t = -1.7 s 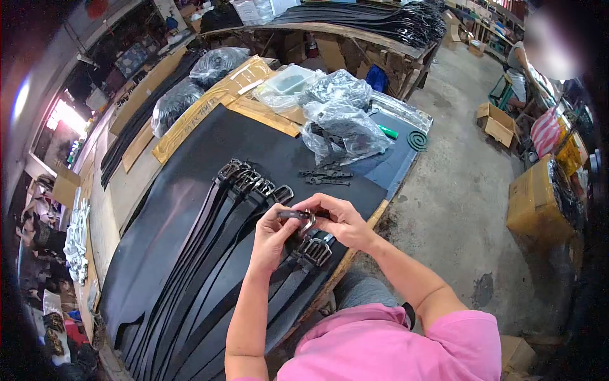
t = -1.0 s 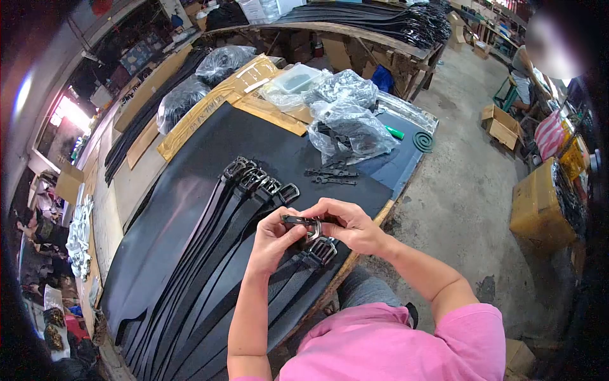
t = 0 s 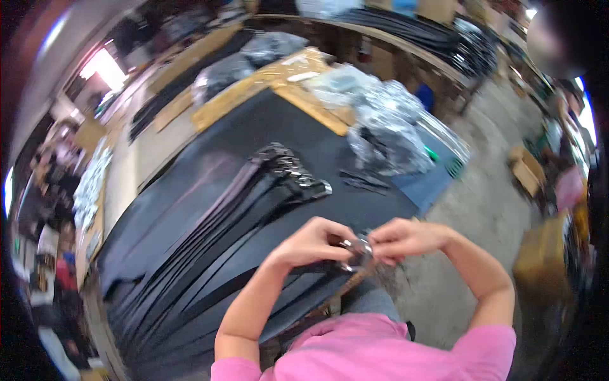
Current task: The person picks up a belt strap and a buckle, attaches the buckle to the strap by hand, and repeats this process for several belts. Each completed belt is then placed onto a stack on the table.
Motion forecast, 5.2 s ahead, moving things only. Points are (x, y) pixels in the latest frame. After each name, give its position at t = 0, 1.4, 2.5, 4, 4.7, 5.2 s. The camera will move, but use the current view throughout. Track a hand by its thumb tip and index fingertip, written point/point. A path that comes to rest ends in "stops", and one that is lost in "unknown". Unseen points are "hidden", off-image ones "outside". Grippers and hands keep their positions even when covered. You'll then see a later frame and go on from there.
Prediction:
black belt with metal buckle: (221, 293) (180, 268) (244, 303) (266, 290) stops
black belt with metal buckle: hidden hidden hidden hidden (220, 236) (217, 283)
black plastic hang tab: (365, 246) hidden hidden (345, 219) stops
black plastic hang tab: hidden hidden hidden (369, 184) (349, 194) (324, 206)
left hand: (351, 262)/(356, 252) (143, 304)/(142, 291) (136, 368)/(131, 358) (275, 166)/(276, 157) (298, 174)/(293, 173) (300, 206)/(299, 201)
right hand: (373, 254)/(376, 265) (416, 108)/(412, 107) (324, 230)/(343, 228) (377, 195)/(373, 187) (356, 201)/(354, 201) (325, 215)/(323, 196)

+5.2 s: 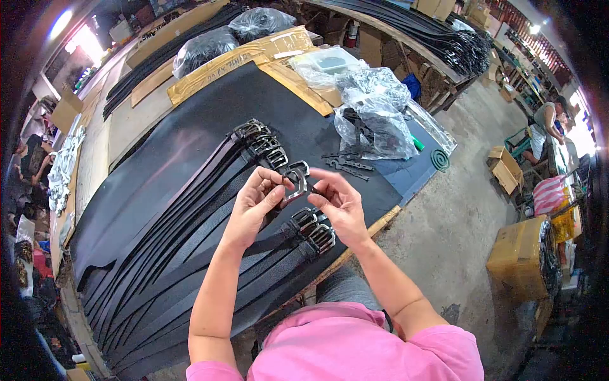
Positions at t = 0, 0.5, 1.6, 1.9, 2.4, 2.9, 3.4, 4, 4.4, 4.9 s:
black belt with metal buckle: (190, 271) (194, 271) (192, 275) (200, 270) (197, 268) (211, 256) (171, 291) (217, 291) (229, 275) (229, 275)
black plastic hang tab: (309, 189) (302, 195) (326, 237) (351, 232) (338, 227) (352, 187) (339, 194) (329, 200) (324, 203) (324, 203)
left hand: (283, 188)/(282, 182) (301, 208)/(298, 200) (318, 245)/(323, 234) (340, 240)/(333, 242) (328, 235)/(317, 236) (204, 270)/(201, 242) (75, 341)/(68, 328) (99, 356)/(87, 348) (103, 306)/(87, 296) (243, 187)/(242, 180)
right hand: (309, 199)/(309, 178) (307, 208)/(301, 186) (338, 238)/(339, 241) (342, 225)/(348, 243) (336, 230)/(336, 239) (351, 188)/(347, 194) (381, 126)/(384, 127) (303, 229)/(326, 223) (325, 201)/(332, 195) (358, 169)/(361, 163)

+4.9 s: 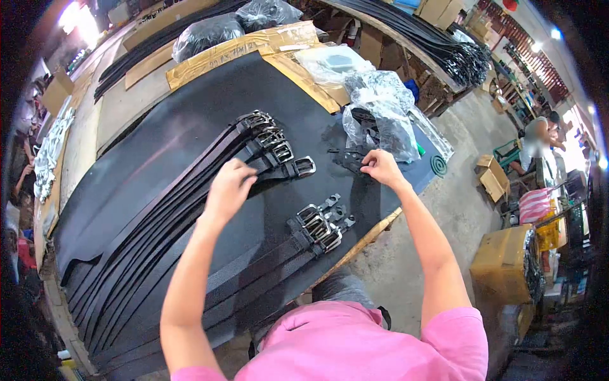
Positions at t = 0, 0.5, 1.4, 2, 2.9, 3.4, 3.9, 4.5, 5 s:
black belt with metal buckle: hidden hidden (177, 201) (169, 215) (167, 273) (180, 269) (185, 263) (196, 269) (179, 280)
black plastic hang tab: (358, 167) (380, 176) (359, 182) (337, 190) (294, 200) (285, 204) (307, 231) (331, 244) (354, 261)
left hand: (251, 180)/(250, 173) (280, 174)/(267, 174) (267, 141)/(263, 138) (270, 149)/(266, 149) (288, 210)/(285, 203) (296, 218)/(295, 206) (303, 229)/(296, 209) (329, 264)/(329, 250) (352, 274)/(339, 272)
right hand: (364, 169)/(367, 163) (380, 176)/(383, 173) (368, 193)/(362, 190) (347, 198)/(343, 198) (307, 215)/(291, 191) (312, 216)/(297, 201) (330, 226)/(322, 224) (341, 248)/(350, 252) (361, 268)/(361, 266)

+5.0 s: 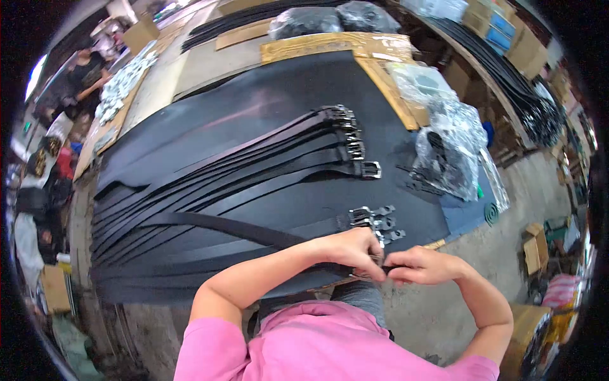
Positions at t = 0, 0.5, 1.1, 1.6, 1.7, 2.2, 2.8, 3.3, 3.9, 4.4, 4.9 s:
black belt with metal buckle: (224, 225) (199, 225) (234, 185) (214, 221) (215, 232) (232, 239) (248, 227) stops
black belt with metal buckle: hidden hidden hidden hidden hidden hidden hidden (251, 174) (241, 178) (242, 194) (241, 199)
black plastic hang tab: (387, 270) (381, 271) (464, 156) (375, 183) (363, 185) hidden hidden hidden hidden hidden hidden
black plastic hang tab: hidden hidden hidden hidden hidden hidden hidden (417, 158) (415, 175) (377, 172) (362, 182)
left hand: (381, 281)/(370, 275) (371, 281)/(357, 277) (144, 211)/(151, 191) (51, 248)/(48, 236) (53, 256)/(48, 242) (111, 281)/(106, 262) (195, 170)/(198, 160) (355, 153)/(354, 148) (349, 137)/(346, 136) (360, 172)/(356, 169) (367, 191)/(363, 182)
right hand: (391, 277)/(391, 277) (393, 277)/(386, 273) (460, 147)/(467, 166) (372, 182)/(383, 192) (363, 188)/(374, 196) (367, 206)/(378, 214) (402, 179)/(405, 174) (423, 162)/(423, 161) (417, 176)/(415, 170) (378, 183)/(376, 159) (374, 197)/(368, 176)

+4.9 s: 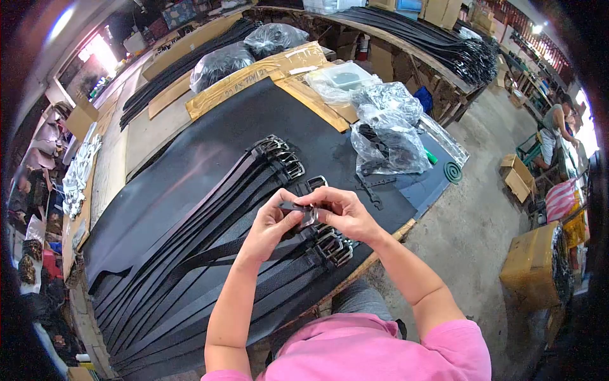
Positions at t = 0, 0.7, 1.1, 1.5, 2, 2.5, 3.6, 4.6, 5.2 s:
black belt with metal buckle: (205, 257) (208, 262) (210, 262) (213, 263) (190, 276) (204, 250) (212, 295) stops
black belt with metal buckle: (206, 258) (206, 258) (206, 258) (206, 258) (206, 258) (206, 258) (206, 258) (209, 249) (210, 272)
black plastic hang tab: (296, 207) (324, 238) (339, 236) (353, 223) (352, 219) (423, 136) hidden hidden hidden
black plastic hang tab: hidden hidden hidden hidden hidden hidden hidden (368, 183) (340, 193)
left hand: (303, 213)/(298, 206) (323, 238)/(331, 225) (339, 243)/(336, 236) (353, 232)/(339, 239) (326, 253)/(316, 216) (103, 307)/(99, 292) (120, 338)/(112, 327) (316, 179)/(312, 177) (332, 204)/(331, 200)
right hand: (313, 214)/(298, 199) (346, 241)/(351, 242) (346, 240)/(354, 240) (360, 239)/(363, 247) (363, 216)/(363, 219) (419, 124)/(419, 129) (336, 211)/(349, 207) (374, 194)/(370, 186) (341, 205)/(336, 177)

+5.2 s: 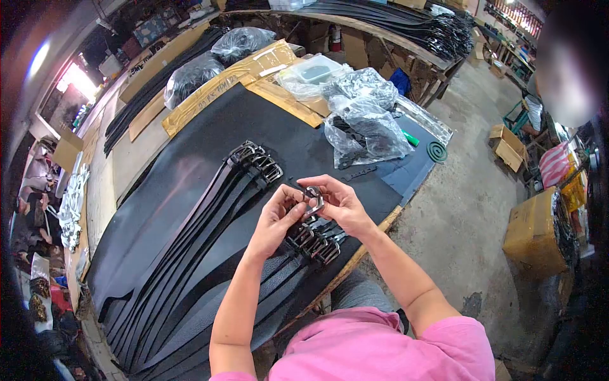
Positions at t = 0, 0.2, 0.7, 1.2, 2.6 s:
black belt with metal buckle: (202, 286) (202, 288) (210, 288) (209, 292) (180, 268)
black plastic hang tab: (309, 193) (301, 195) (315, 226) (336, 234) (332, 149)
left hand: (305, 205)/(303, 201) (307, 208)/(303, 204) (318, 226)/(317, 207) (330, 241)/(328, 233) (140, 322)/(139, 308)
right hand: (312, 205)/(304, 178) (312, 210)/(300, 190) (338, 227)/(331, 222) (342, 238)/(351, 242) (325, 146)/(347, 152)

